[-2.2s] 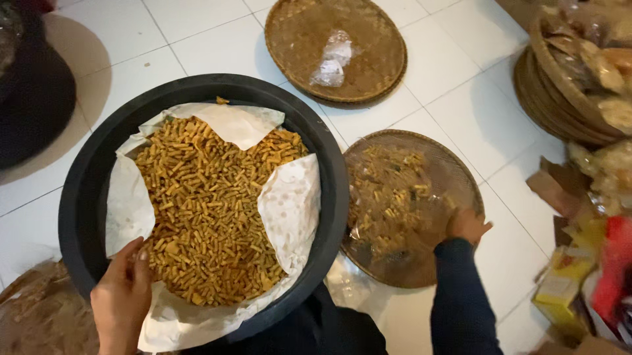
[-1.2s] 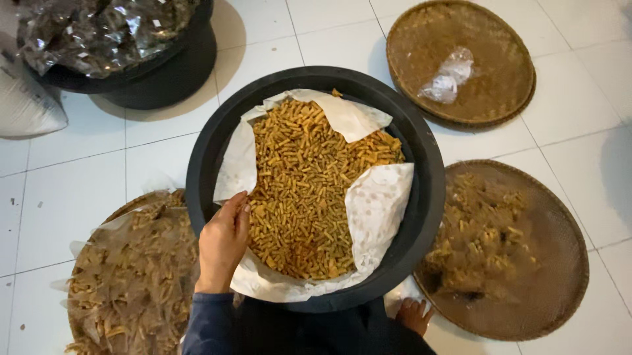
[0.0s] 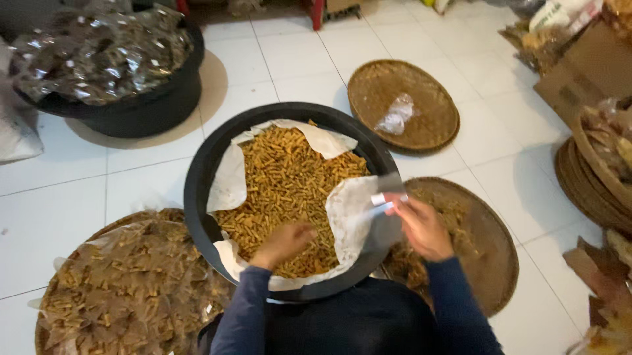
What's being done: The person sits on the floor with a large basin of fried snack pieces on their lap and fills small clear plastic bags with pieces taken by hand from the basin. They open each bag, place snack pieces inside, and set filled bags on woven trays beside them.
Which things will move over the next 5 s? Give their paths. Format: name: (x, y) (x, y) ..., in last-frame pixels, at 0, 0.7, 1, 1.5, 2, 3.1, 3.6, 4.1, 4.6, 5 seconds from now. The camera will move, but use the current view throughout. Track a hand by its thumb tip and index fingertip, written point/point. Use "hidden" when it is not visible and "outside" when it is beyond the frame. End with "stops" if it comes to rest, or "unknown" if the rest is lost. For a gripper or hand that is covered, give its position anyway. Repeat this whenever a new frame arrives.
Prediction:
small clear plastic bag: (367, 200) (297, 184) (279, 202) (285, 216) (257, 220) (270, 205) (265, 201) (273, 202) (269, 201) (265, 202)
left hand: (314, 234)/(312, 229) (285, 203)/(290, 204) (274, 208)/(270, 218) (301, 220)/(289, 228) (290, 223)/(287, 217) (265, 210)/(262, 206) (261, 204)/(258, 205) (267, 204)/(264, 204) (260, 202)/(257, 199) (256, 203)/(254, 200)
right hand: (397, 207)/(387, 200) (322, 187)/(313, 193) (315, 195)/(322, 203) (296, 205)/(296, 204) (300, 218)/(294, 213) (307, 179)/(302, 180) (345, 197)/(349, 193) (321, 219)/(324, 208) (315, 227)/(326, 216) (310, 230)/(324, 216)

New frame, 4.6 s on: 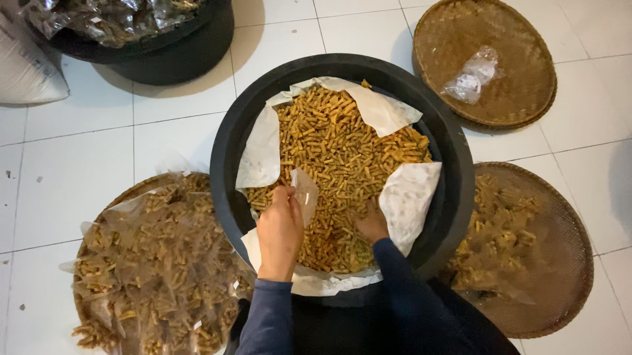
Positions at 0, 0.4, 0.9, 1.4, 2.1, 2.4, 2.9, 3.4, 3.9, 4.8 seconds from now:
small clear plastic bag: (305, 195) (300, 195) (287, 195) (274, 199) stops
left hand: (294, 196)/(291, 191) (289, 197)/(286, 191) (274, 195)/(272, 190) (262, 198)/(259, 194) stops
right hand: (353, 209)/(365, 197) (346, 212)/(364, 196) (332, 226)/(332, 209) (330, 214)/(344, 208) (320, 238)/(309, 221) (330, 235)/(322, 215) (323, 237)/(315, 228) (354, 207)/(346, 194) (340, 205)/(336, 201) (399, 162)/(403, 156)

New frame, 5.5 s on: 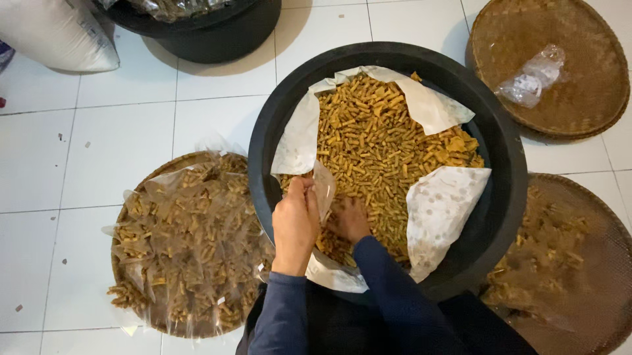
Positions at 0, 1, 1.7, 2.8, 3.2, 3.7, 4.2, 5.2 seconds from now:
small clear plastic bag: (324, 189) (326, 189) (364, 184) (362, 187) (348, 189) (353, 190) (354, 192) (365, 194)
left hand: (311, 188)/(309, 183) (314, 188)/(312, 183) (371, 189)/(358, 184) (348, 180)/(347, 172) (330, 185)/(331, 172) (335, 186)/(335, 174) (336, 188)/(336, 175) (352, 191)/(352, 187)
right hand: (326, 226)/(329, 203) (328, 212)/(334, 202) (444, 155)/(422, 156) (451, 163)/(439, 163) (357, 211)/(370, 190) (336, 246)/(346, 215) (340, 241)/(345, 221) (424, 165)/(416, 152)

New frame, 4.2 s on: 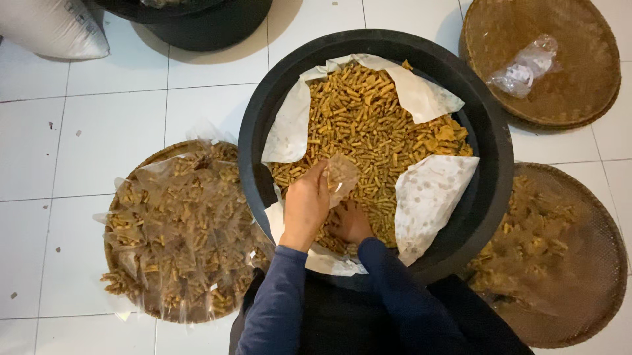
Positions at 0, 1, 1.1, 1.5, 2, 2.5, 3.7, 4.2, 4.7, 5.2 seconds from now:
small clear plastic bag: (341, 178) (353, 181) (353, 182) (348, 179) (344, 178) (350, 179) (331, 171) (329, 174) (329, 176) (340, 168)
handful of fried snack pieces: hidden (390, 162) (385, 161) (409, 158) (392, 172) (392, 164) hidden hidden hidden hidden
left hand: (323, 175)/(324, 162) (340, 178)/(340, 174) (341, 177)/(341, 170) (333, 177)/(334, 168) (328, 173)/(329, 163) (335, 177)/(335, 166) (308, 164)/(309, 154) (307, 166)/(306, 156) (307, 170)/(308, 162) (327, 169)/(333, 152)
right hand: (330, 229)/(335, 210) (409, 152)/(401, 139) (396, 152)/(395, 140) (435, 139)/(417, 135) (404, 156)/(391, 149) (406, 151)/(397, 140) (352, 168)/(349, 162) (323, 200)/(335, 179) (337, 215)/(339, 210) (381, 167)/(378, 159)

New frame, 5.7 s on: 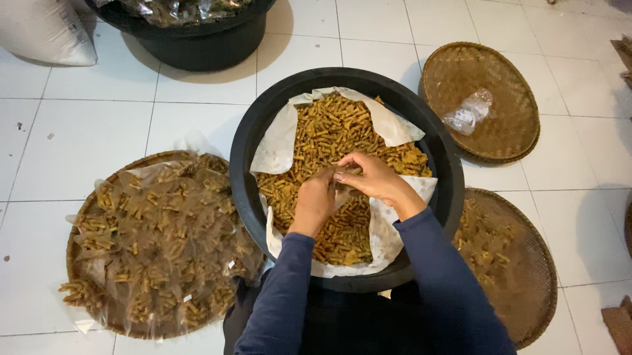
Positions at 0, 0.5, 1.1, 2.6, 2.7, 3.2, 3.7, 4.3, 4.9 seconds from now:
small clear plastic bag: (339, 191) (339, 194) (438, 218) hidden hidden hidden hidden hidden hidden
left hand: (333, 183)/(339, 168) (331, 182)/(329, 164) (318, 167)/(320, 160) (297, 189)/(296, 181) (300, 188)/(300, 180) (297, 182)/(295, 173) (301, 184)/(300, 173) (319, 183)/(316, 175) (348, 197)/(359, 209)
right hand: (338, 176)/(340, 169) (356, 192)/(355, 171) (473, 226)/(471, 220) (473, 299)/(478, 292) (411, 296)/(412, 290) (403, 274)/(406, 280) (389, 276)/(391, 285) (394, 296)/(392, 300) (408, 191)/(399, 191)

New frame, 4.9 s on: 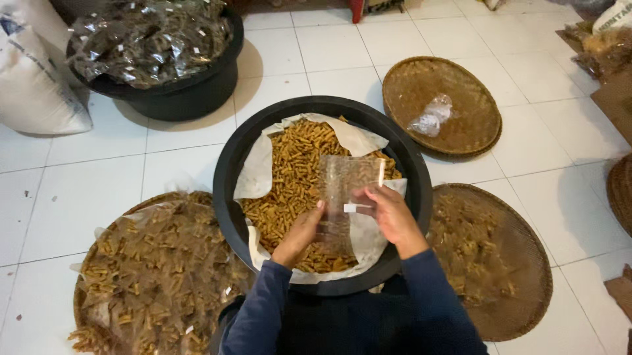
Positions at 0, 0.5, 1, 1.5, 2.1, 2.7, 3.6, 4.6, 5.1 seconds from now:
small clear plastic bag: (351, 194) (339, 188) (296, 211) (316, 221) (310, 217) (306, 207) (325, 195) (295, 216) (302, 216)
left hand: (320, 204)/(334, 214) (318, 214)/(325, 209) (308, 213)/(292, 221) (321, 216)/(306, 224) (300, 196)/(309, 210) (309, 207)/(303, 204) (317, 223)/(325, 202) (285, 210)/(282, 201) (295, 208)/(293, 204)
right hand: (370, 188)/(362, 190) (364, 178)/(356, 179) (332, 206)/(325, 203) (335, 216)/(320, 203) (317, 210)/(318, 201) (330, 204)/(325, 198) (333, 222)/(330, 197) (301, 272)/(299, 248) (300, 275)/(299, 248)

